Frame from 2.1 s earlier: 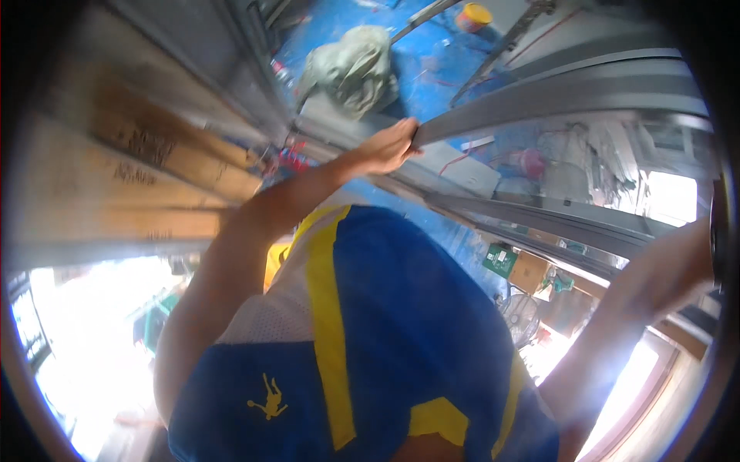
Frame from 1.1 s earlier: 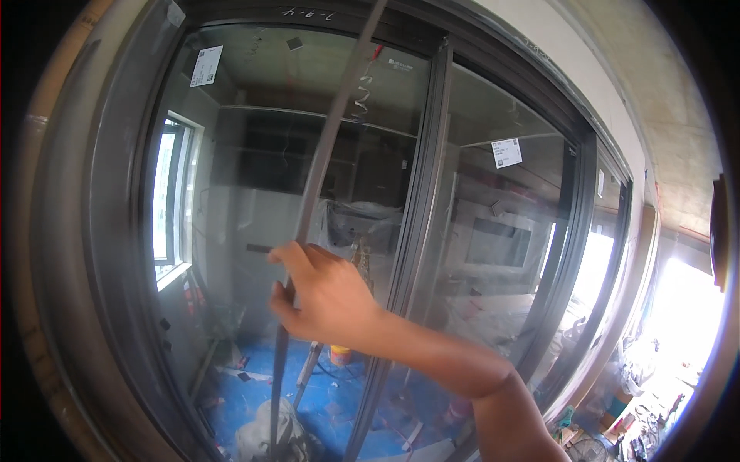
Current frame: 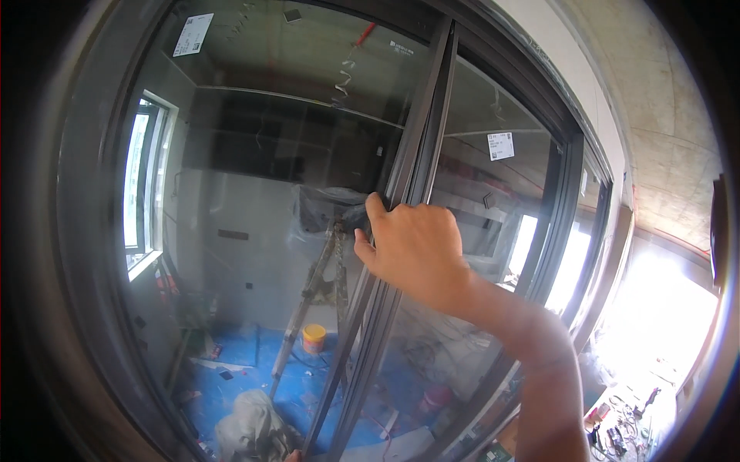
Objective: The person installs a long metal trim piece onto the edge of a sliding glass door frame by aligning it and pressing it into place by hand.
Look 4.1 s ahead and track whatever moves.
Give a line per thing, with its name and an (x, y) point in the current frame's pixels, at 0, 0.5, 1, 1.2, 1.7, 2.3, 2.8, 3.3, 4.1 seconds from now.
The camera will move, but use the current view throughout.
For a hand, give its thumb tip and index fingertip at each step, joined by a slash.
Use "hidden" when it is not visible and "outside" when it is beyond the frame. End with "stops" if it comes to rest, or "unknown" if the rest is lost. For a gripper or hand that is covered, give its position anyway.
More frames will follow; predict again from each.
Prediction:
long gray metal trim strip: (379, 243) (405, 244) (418, 244) (426, 243) (425, 238) (428, 235) (413, 234) (392, 232) (399, 224)
left hand: outside/(303, 452) (315, 459)/(318, 449) outside/(327, 451) (344, 458)/(336, 443) (366, 421)/(351, 412) (369, 421)/(352, 413) (365, 421)/(345, 409) (353, 424)/(339, 408) (335, 345)/(322, 330)
right hand: (371, 234)/(390, 219) (375, 279)/(399, 246) (396, 295)/(416, 248) (399, 298)/(419, 250) (398, 294)/(419, 246) (396, 292)/(406, 244) (393, 294)/(404, 246) (406, 291)/(396, 251) (403, 288)/(393, 239)

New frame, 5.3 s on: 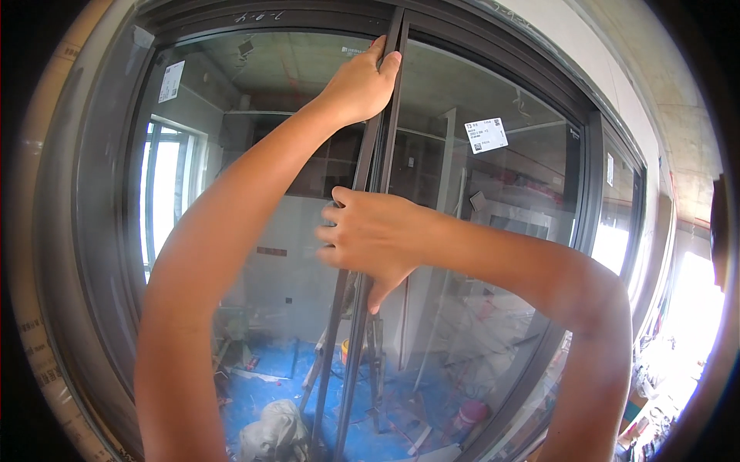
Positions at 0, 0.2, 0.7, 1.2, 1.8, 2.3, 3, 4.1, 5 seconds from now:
long gray metal trim strip: (350, 237) (344, 238) (352, 241) (367, 245) (323, 244) (343, 246) (352, 248) (370, 250) (377, 247)
left hand: (394, 55)/(388, 42) (391, 55)/(384, 41) (397, 59)/(392, 51) (403, 61)/(390, 48) (342, 54)/(319, 44) (334, 51)/(317, 43) (311, 41)/(308, 39) (403, 59)/(398, 62) (402, 60)/(391, 50)
right hand: (376, 300)/(352, 250) (373, 301)/(346, 250) (372, 304)/(351, 251) (380, 305)/(365, 256) (372, 247)/(381, 222) (358, 253)/(374, 230) (368, 262)/(369, 239) (351, 226)/(352, 208) (355, 230)/(374, 204)

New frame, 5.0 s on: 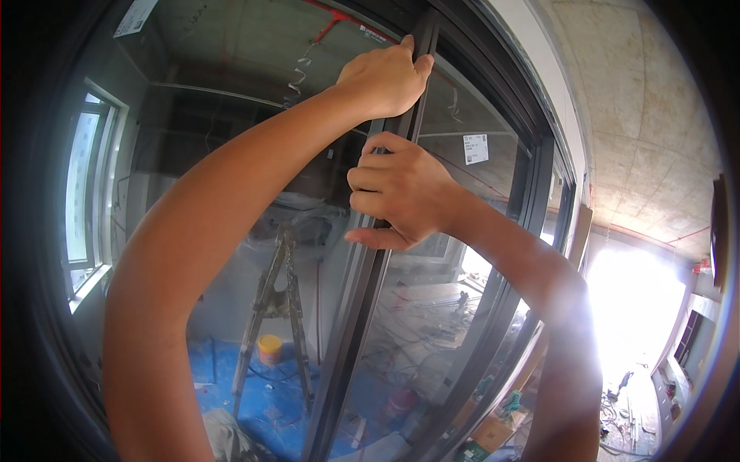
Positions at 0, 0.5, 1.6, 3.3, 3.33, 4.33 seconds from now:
left hand: (425, 60)/(402, 44) (424, 59)/(404, 41) (429, 54)/(406, 37) (427, 57)/(400, 61) (425, 57)/(400, 60) (418, 60)/(383, 66)
right hand: (354, 233)/(377, 206) (354, 227)/(386, 206) (357, 225)/(384, 206) (391, 250)/(386, 204) (391, 250)/(386, 204) (379, 247)/(382, 200)

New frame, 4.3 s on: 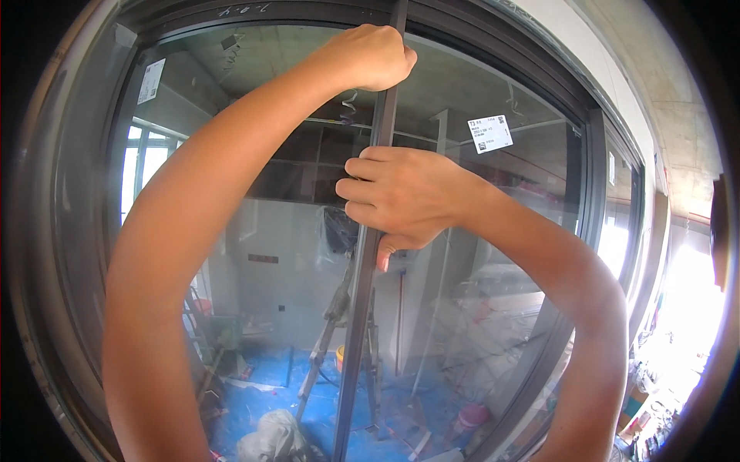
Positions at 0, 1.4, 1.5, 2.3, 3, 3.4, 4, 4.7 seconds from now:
long gray metal trim strip: (368, 248) (358, 262) (365, 269) (372, 248) (381, 247) (416, 292) (336, 333) (331, 362)
left hand: (402, 53)/(368, 70) (394, 65)/(358, 64) (381, 117)/(348, 132) (373, 421)/(349, 406) (370, 423)/(346, 405) (361, 427)/(338, 423) (336, 414)/(322, 413) (335, 416)/(320, 424)
right hand: (385, 253)/(381, 204) (373, 283)/(368, 241) (382, 280)/(376, 241) (400, 9)/outside (409, 12)/(422, 4) (386, 272)/(358, 228) (356, 284)/(345, 260) (356, 321)/(340, 306)

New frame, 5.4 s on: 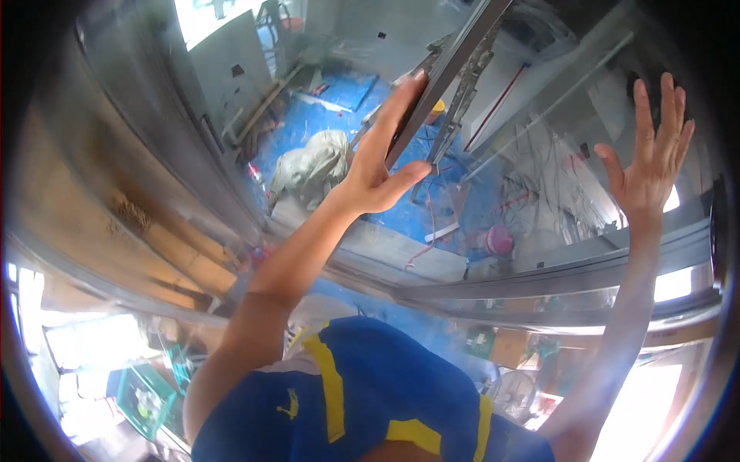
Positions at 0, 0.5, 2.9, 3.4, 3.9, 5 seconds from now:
long gray metal trim strip: (449, 75) (416, 142) (382, 230) (379, 242) (490, 234) (490, 234)
left hand: (420, 162)/(408, 79) (355, 223)/(347, 209) (345, 292)/(346, 291) (336, 297)/(339, 294) (331, 297)/(336, 292) (225, 212)/(222, 207)
right hand: (599, 139)/(629, 80) (252, 144)/(273, 141) (326, 252)/(327, 252) (329, 251)/(330, 250) (321, 252)/(323, 252) (219, 144)/(215, 138)

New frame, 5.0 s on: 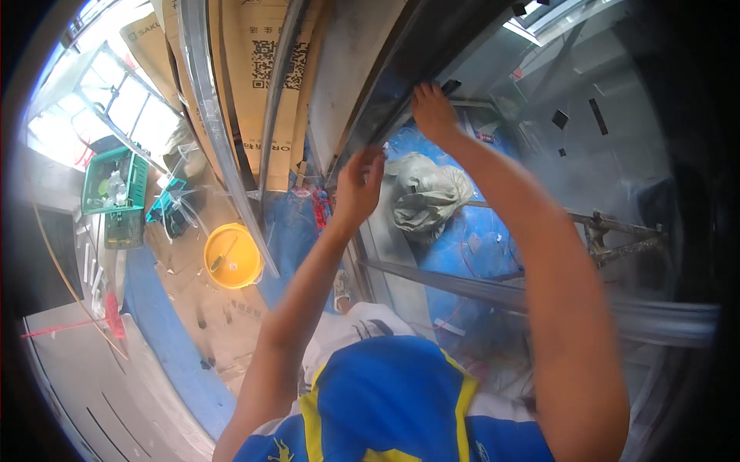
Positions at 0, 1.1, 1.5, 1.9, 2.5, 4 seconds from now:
long gray metal trim strip: (509, 298) (509, 298) (509, 298) (509, 298) (509, 298) (542, 457)
sliding glass door panel with handle: (555, 173) (536, 289) (537, 337) (536, 360) (535, 399) (516, 455)
dark-framed sliding glass door panel: (503, 346) (503, 346) (503, 346) (503, 346) (503, 346) (552, 446)
left hand: (377, 164)/(377, 156) (328, 202)/(336, 195) (542, 202)/(544, 186) (546, 277)/(541, 287) (539, 357)/(546, 353) (522, 444)/(511, 438)
right hand: (417, 109)/(419, 101) (425, 284)/(430, 278) (443, 367)/(443, 370) (477, 374)/(468, 384) (515, 455)/outside outside

